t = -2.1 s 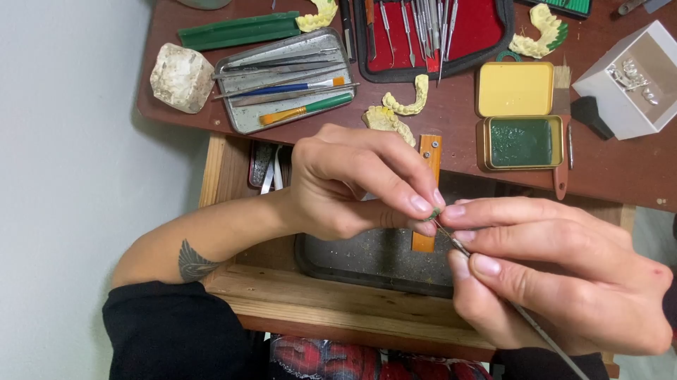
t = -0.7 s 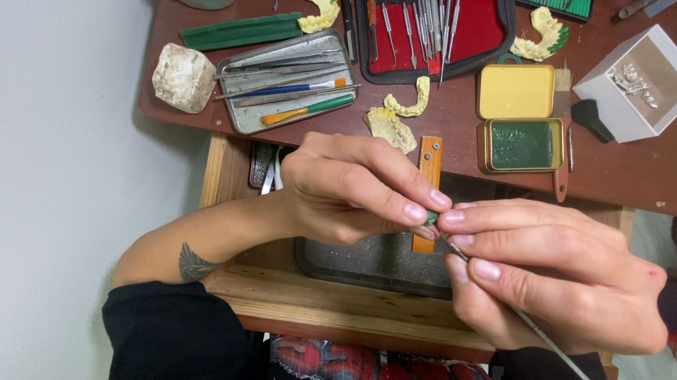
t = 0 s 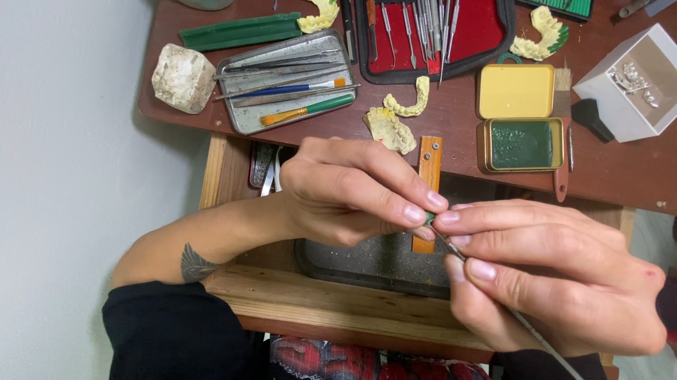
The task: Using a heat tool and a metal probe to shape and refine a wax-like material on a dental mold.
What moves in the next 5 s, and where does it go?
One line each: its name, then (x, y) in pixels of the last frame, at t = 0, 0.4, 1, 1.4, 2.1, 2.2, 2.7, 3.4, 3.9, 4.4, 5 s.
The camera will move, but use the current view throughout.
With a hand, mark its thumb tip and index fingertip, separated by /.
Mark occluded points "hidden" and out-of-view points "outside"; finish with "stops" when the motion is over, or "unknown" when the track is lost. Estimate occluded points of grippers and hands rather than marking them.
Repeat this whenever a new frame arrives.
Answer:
metal scalpel: (520, 319) (521, 321) (534, 312) (531, 313) (530, 317) (529, 318) (526, 317) (525, 320) (500, 326) (501, 316) (528, 303)
small green wax tooth cap: (429, 217) (429, 219) (433, 215) (429, 217) (429, 221) (429, 221) hidden hidden hidden (431, 205) (432, 204)
left hand: (420, 225)/(422, 219) (420, 231)/(419, 220) (428, 228)/(424, 218) (428, 232)/(423, 214) (425, 233)/(421, 219) (427, 237)/(422, 219) (430, 230)/(424, 216) (431, 232)/(429, 218) (432, 227)/(423, 212) (434, 221)/(423, 201) (431, 222)/(424, 203)
right hand: (448, 261)/(472, 268) (448, 262)/(472, 269) (460, 258)/(486, 264) (450, 262)/(471, 261) (450, 263)/(472, 265) (448, 265)/(471, 263) (446, 259)/(467, 261) (449, 260)/(468, 262) (433, 271)/(457, 268) (433, 266)/(462, 257) (449, 248)/(475, 253)

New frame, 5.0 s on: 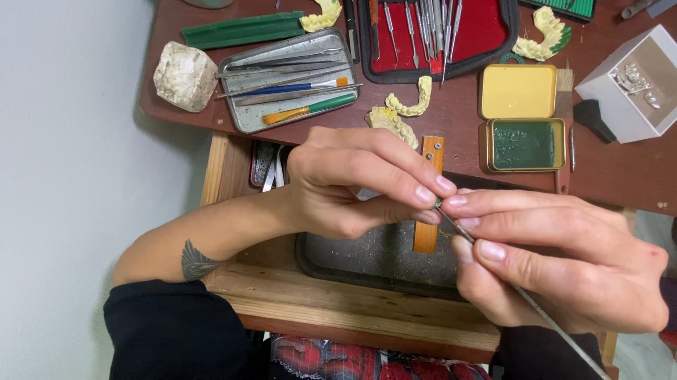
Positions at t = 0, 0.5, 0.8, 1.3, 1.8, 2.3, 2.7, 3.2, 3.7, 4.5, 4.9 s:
metal scalpel: (532, 302) (542, 293) (543, 291) (546, 288) (555, 292) (538, 295) (535, 299) (530, 305) (524, 304) (514, 311) (520, 314)
right hand: (452, 247)/(479, 252) (463, 246)/(489, 251) (462, 248)/(490, 249) (461, 236)/(505, 249) (467, 236)/(507, 249) (454, 238)/(494, 258) (463, 254)/(497, 255) (453, 258)/(485, 256) (451, 253)/(482, 257) (445, 253)/(476, 267) (447, 250)/(474, 267)

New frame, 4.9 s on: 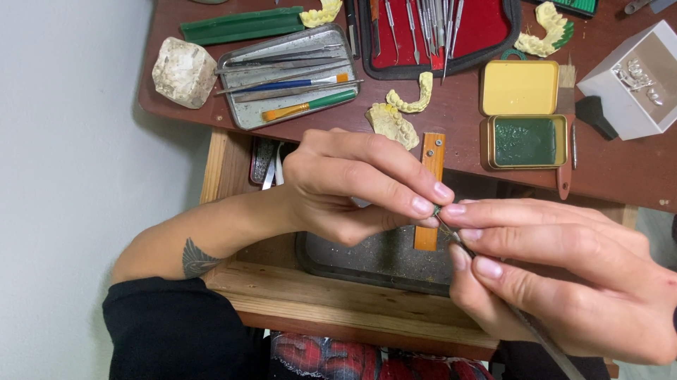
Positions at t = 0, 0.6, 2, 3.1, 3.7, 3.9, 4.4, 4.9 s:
metal scalpel: (520, 313) (530, 314) (538, 313) (549, 293) (557, 277) (567, 180) (438, 154) (481, 164)
small green wax tooth cap: (436, 210) (437, 208) hidden (438, 195) (427, 169) (403, 91) hidden hidden
pale yellow plaster dental mold: (392, 125) (392, 125) (392, 125) (392, 125) (392, 125) (392, 125) (393, 129) (416, 117)
left hand: (429, 218)/(426, 211) (433, 222)/(429, 207) (433, 214)/(437, 193) (427, 216)/(426, 197) (424, 192)/(416, 168) (403, 111)/(393, 97) (416, 100)/(409, 80) (414, 102)/(410, 81)
right hand: (446, 249)/(474, 266) (451, 262)/(470, 261) (489, 276)/(472, 256) (475, 244)/(517, 249) (492, 231)/(527, 234) (546, 135)/(514, 81) (401, 137)/(431, 135) (420, 115)/(473, 132)

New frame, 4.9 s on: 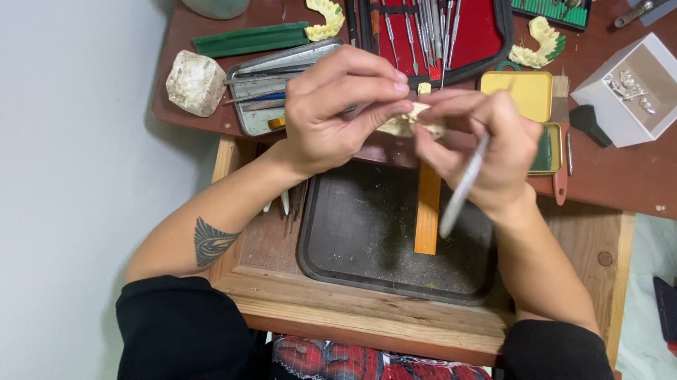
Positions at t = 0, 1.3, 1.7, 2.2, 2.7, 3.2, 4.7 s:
metal scalpel: (474, 167) (569, 255) (576, 275) (531, 266) (523, 277) (536, 279) (519, 276)
small green wax tooth cap: hidden (424, 186) (428, 188) (410, 167) (424, 183) (431, 191) (424, 181)
pale yellow plaster dental mold: (410, 122) (430, 173) (428, 180) (404, 179) (411, 188) (418, 190) (418, 172)
left hand: (409, 109)/(404, 90) (428, 214)/(433, 162) (430, 216)/(441, 163) (397, 159)/(441, 140) (413, 170)/(446, 149) (422, 187)/(448, 139) (411, 171)/(436, 130)
right hand: (416, 122)/(466, 137) (439, 228)/(551, 229) (565, 266)/(558, 238) (462, 234)/(492, 230) (437, 240)/(472, 239) (455, 237)/(499, 244) (440, 248)/(478, 239)

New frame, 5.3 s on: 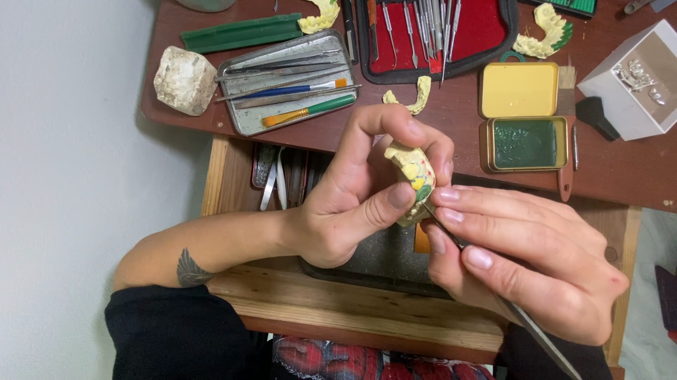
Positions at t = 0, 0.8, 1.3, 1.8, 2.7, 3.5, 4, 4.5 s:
metal scalpel: (506, 299) (507, 300) (503, 313) (503, 313) (512, 312) (515, 312) stops
pale yellow plaster dental mold: (415, 183) (414, 183) (416, 182) (417, 189) (419, 193) (421, 195) (421, 194) (419, 189)
left hand: (405, 194)/(417, 146) (405, 192)/(417, 147) (409, 188)/(426, 143) (412, 181)/(433, 143) (416, 180)/(440, 143) (418, 181)/(444, 144) (420, 182)/(448, 146) (416, 177)/(447, 137)
right hand: (423, 241)/(467, 250) (424, 242)/(462, 247) (434, 240)/(454, 244) (434, 233)/(449, 247) (459, 238)/(456, 215) (445, 244)/(465, 252) (454, 240)/(458, 212) (449, 243)/(463, 223)

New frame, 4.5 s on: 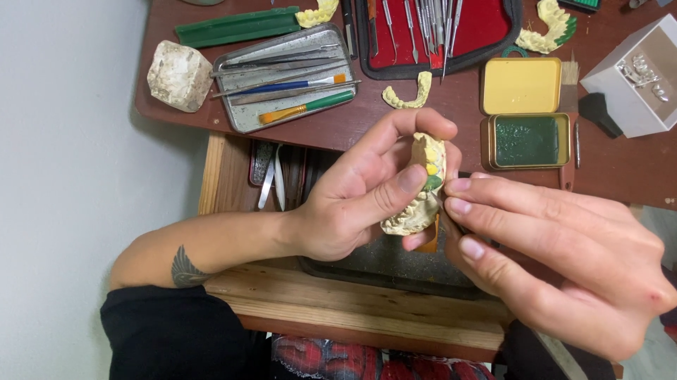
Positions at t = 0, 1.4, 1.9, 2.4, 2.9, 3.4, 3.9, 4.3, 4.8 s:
metal scalpel: (524, 313) (557, 306) (536, 297) (528, 259) (564, 272) (567, 283) stops
small green wax tooth cap: (432, 183) (427, 205) (428, 198) (437, 190) hidden hidden hidden (436, 201) (435, 209)
pale yellow plaster dental mold: (421, 189) (417, 196) (419, 185) (440, 193) (466, 205) (471, 216) stops
left hand: (418, 177)/(450, 136) (413, 206)/(442, 146) (413, 201)/(438, 131) (416, 194)/(404, 158) (438, 223)/(441, 206) (431, 220)/(439, 211) (432, 213)/(440, 204) (427, 206)/(419, 211) (428, 213)/(446, 190)
right hand: (451, 245)/(467, 225) (469, 260)/(506, 259) (454, 249)/(501, 257) (416, 222)/(505, 243) (477, 224)/(524, 246) (478, 235)/(529, 254) (474, 227)/(532, 262) (478, 231)/(526, 240) (483, 237)/(536, 250)

